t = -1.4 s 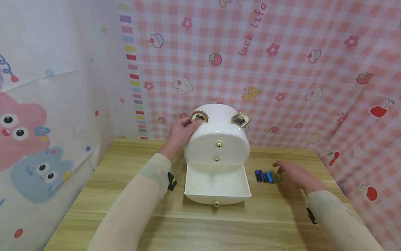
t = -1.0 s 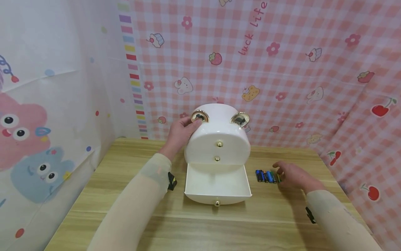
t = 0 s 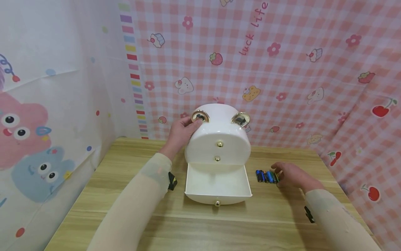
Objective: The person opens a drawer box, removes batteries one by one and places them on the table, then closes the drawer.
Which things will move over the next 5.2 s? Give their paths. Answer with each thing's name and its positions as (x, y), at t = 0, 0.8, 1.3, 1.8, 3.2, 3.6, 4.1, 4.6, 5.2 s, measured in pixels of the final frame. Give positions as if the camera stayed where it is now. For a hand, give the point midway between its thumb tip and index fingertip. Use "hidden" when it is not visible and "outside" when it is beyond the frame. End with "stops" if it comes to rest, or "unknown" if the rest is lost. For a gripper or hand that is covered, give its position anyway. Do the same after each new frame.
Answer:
right hand: (270, 175) (270, 174) (271, 174) (262, 177) (233, 205) (221, 204) (215, 203) stops

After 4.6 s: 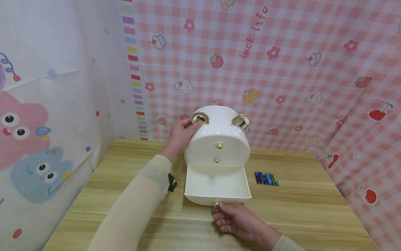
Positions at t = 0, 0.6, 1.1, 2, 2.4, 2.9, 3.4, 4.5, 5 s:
white drawer with gold knob: (217, 188) (217, 188) (217, 186) (217, 184) (217, 184) (217, 182) (216, 181) (216, 177) (216, 176)
right hand: (213, 204) (212, 203) (212, 202) (212, 198) (212, 197) (212, 196) (212, 193) (212, 186) (212, 183)

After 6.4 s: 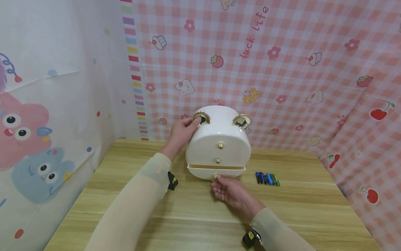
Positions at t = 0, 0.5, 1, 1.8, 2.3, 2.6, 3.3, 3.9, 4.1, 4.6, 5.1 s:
left hand: (200, 122) (200, 121) (199, 122) (199, 122) (196, 119) (169, 124) (133, 149) (133, 152) (134, 153) (137, 154) unknown
right hand: (213, 176) (213, 173) (213, 172) (212, 172) (216, 175) (234, 178) (307, 159) (302, 162) (299, 164) (294, 169) unknown

